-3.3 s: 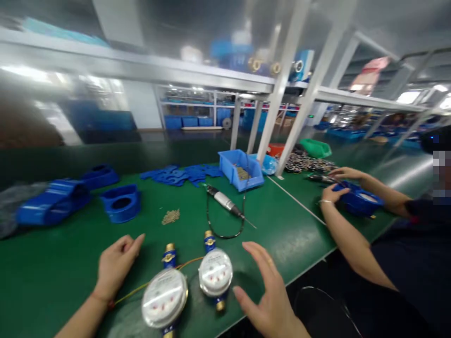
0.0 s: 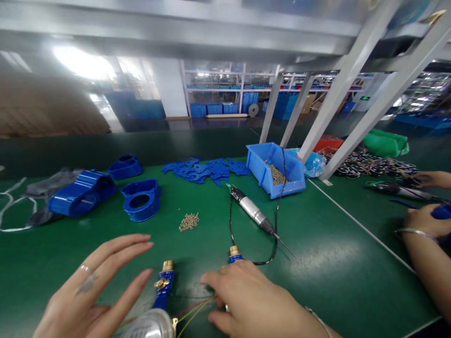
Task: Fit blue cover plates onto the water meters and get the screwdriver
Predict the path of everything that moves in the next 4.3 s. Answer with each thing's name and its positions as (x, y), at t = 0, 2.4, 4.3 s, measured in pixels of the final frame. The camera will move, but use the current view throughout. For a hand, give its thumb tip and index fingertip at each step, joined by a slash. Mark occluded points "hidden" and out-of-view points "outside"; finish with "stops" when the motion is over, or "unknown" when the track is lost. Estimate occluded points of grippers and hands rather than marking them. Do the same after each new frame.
flat blue cover plate: hidden (255, 160) (291, 252)
left hand: (149, 263)/(155, 238) (255, 172)/(246, 150) unknown
right hand: (212, 318)/(205, 294) (240, 254)/(240, 249) (299, 272)/(294, 257)

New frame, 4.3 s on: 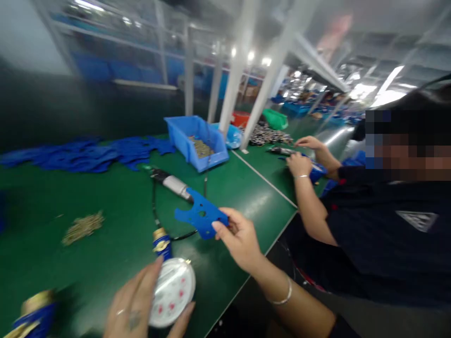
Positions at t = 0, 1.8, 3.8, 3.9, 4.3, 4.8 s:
flat blue cover plate: (202, 215) (156, 252) (155, 247) stops
right hand: (208, 228)/(206, 217) (165, 241)/(158, 237) unknown

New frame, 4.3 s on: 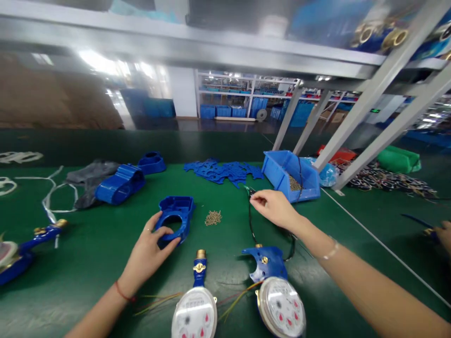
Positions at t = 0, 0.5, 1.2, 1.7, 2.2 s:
flat blue cover plate: hidden (216, 176) (195, 255) (198, 263) (201, 271)
left hand: (178, 236)/(171, 235) (170, 239)/(168, 241) (167, 260)/(172, 240) unknown
right hand: (252, 201)/(251, 203) (216, 172)/(219, 165) (215, 266)/(203, 233) unknown

